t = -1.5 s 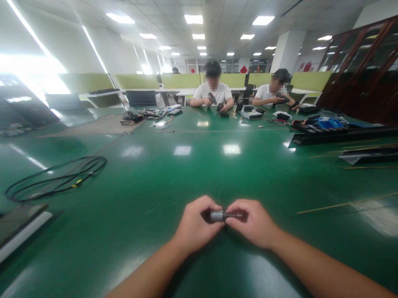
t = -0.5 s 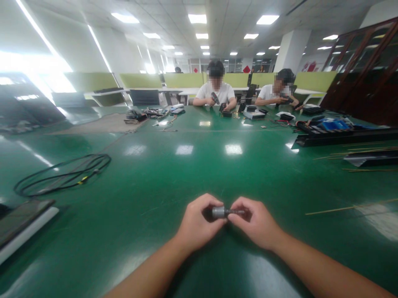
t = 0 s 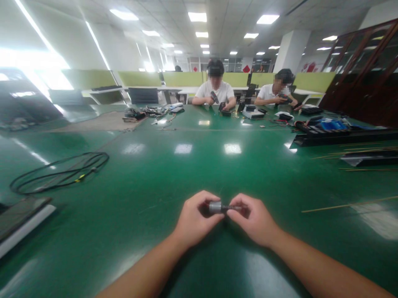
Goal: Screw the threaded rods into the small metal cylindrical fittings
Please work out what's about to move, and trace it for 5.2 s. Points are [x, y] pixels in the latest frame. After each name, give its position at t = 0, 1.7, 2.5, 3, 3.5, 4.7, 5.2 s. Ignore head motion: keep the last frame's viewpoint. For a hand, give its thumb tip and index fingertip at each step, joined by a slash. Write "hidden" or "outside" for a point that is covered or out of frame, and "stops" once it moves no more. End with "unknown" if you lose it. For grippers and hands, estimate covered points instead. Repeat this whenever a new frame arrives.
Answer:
metal cylindrical fitting with threaded rod: [221, 207] [210, 195] hidden hidden outside hidden hidden
left hand: [223, 214]/[220, 204] [217, 201]/[210, 194] unknown
right hand: [229, 212]/[231, 212] [243, 193]/[246, 215] [239, 195]/[244, 216] [233, 199]/[240, 220] [224, 216]/[237, 229] [219, 230]/[226, 234] [219, 231]/[226, 235]

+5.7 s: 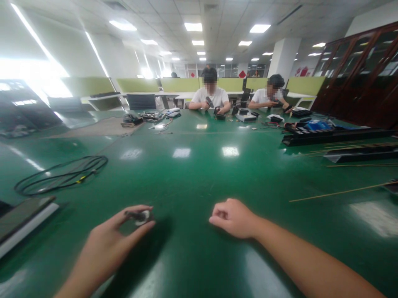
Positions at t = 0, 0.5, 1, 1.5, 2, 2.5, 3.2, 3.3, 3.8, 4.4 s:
metal cylindrical fitting with threaded rod: [141, 217] [203, 205] [202, 201] [207, 201] stops
left hand: [154, 220]/[149, 210] [209, 210]/[210, 204] [212, 210]/[211, 199] [214, 210]/[214, 201] [213, 210]/[218, 196] [212, 211]/[214, 201] stops
right hand: [211, 220]/[216, 223] [216, 217]/[215, 215] [214, 219]/[214, 216] [220, 214]/[217, 210] [220, 212]/[217, 195] [222, 210]/[217, 198] [221, 209]/[215, 205] [220, 209]/[215, 205] [218, 209]/[214, 206] [217, 210]/[215, 209]

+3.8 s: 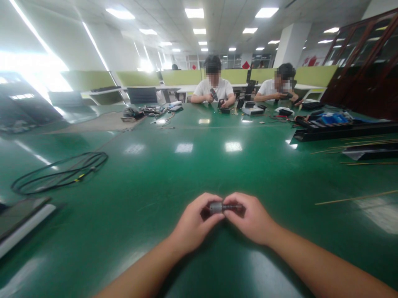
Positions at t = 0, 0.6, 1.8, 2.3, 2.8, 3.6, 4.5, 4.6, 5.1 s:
metal cylindrical fitting with threaded rod: [221, 207] [221, 208] [221, 206] [220, 206] [220, 205] [219, 204] [217, 201] stops
left hand: [222, 215]/[223, 205] [223, 215]/[224, 204] [221, 213]/[223, 203] [220, 212]/[222, 201] [220, 212]/[222, 201] [219, 210]/[221, 199] [217, 206]/[218, 196] stops
right hand: [228, 212]/[223, 209] [226, 213]/[224, 213] [226, 211]/[225, 211] [227, 210]/[225, 210] [227, 211]/[224, 211] [227, 209]/[226, 208] [229, 205]/[228, 206] stops

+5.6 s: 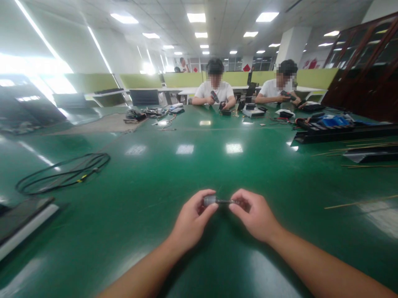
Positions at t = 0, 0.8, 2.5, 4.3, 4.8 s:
metal cylindrical fitting with threaded rod: [215, 200] [200, 188] outside outside hidden
left hand: [217, 205]/[216, 194] [198, 184]/[198, 187] [184, 250]/[192, 220] unknown
right hand: [232, 206]/[232, 207] [252, 184]/[254, 207] [225, 220]/[234, 237] [220, 233]/[233, 239] [219, 235]/[231, 241]

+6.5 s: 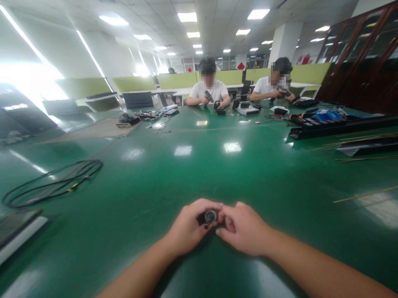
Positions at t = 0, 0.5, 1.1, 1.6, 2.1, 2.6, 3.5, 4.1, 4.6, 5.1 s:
metal cylindrical fitting with threaded rod: [210, 218] [212, 217] [210, 206] [210, 210] [213, 211] [214, 213] [216, 215] stops
left hand: [217, 222]/[222, 210] [217, 226]/[221, 202] [216, 216]/[215, 195] [216, 215]/[213, 195] [214, 216]/[213, 207] [216, 220]/[213, 213] [218, 222]/[216, 213] stops
right hand: [220, 233]/[222, 227] [221, 232]/[222, 231] [217, 219]/[229, 223] [222, 213]/[233, 215] [226, 220]/[221, 205] [225, 219]/[218, 215] [224, 219]/[219, 218] [224, 221]/[220, 218] [223, 222]/[221, 220] [224, 220]/[223, 220]

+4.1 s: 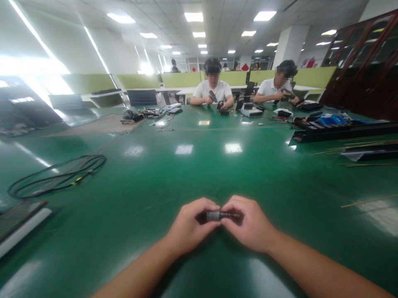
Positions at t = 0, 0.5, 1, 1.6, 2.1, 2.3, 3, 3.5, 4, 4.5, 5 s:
metal cylindrical fitting with threaded rod: [219, 215] [219, 216] [219, 216] [219, 215] [218, 215] [218, 215] [218, 213] [218, 212] [216, 209] [215, 206] [215, 206]
left hand: [221, 223]/[219, 214] [221, 223]/[219, 214] [220, 224]/[219, 214] [220, 223]/[219, 213] [220, 222]/[218, 212] [220, 222]/[219, 211] [220, 221]/[219, 210] [219, 220]/[218, 208] [217, 217]/[216, 206] [216, 215]/[216, 204] [216, 214]/[215, 201]
right hand: [226, 220]/[222, 217] [225, 221]/[224, 219] [226, 219]/[225, 220] [226, 219]/[225, 218] [226, 219]/[225, 218] [226, 218]/[225, 217] [225, 217]/[226, 218] [225, 215]/[225, 217] [227, 212]/[227, 213] [228, 210]/[228, 211] [229, 210]/[229, 210]

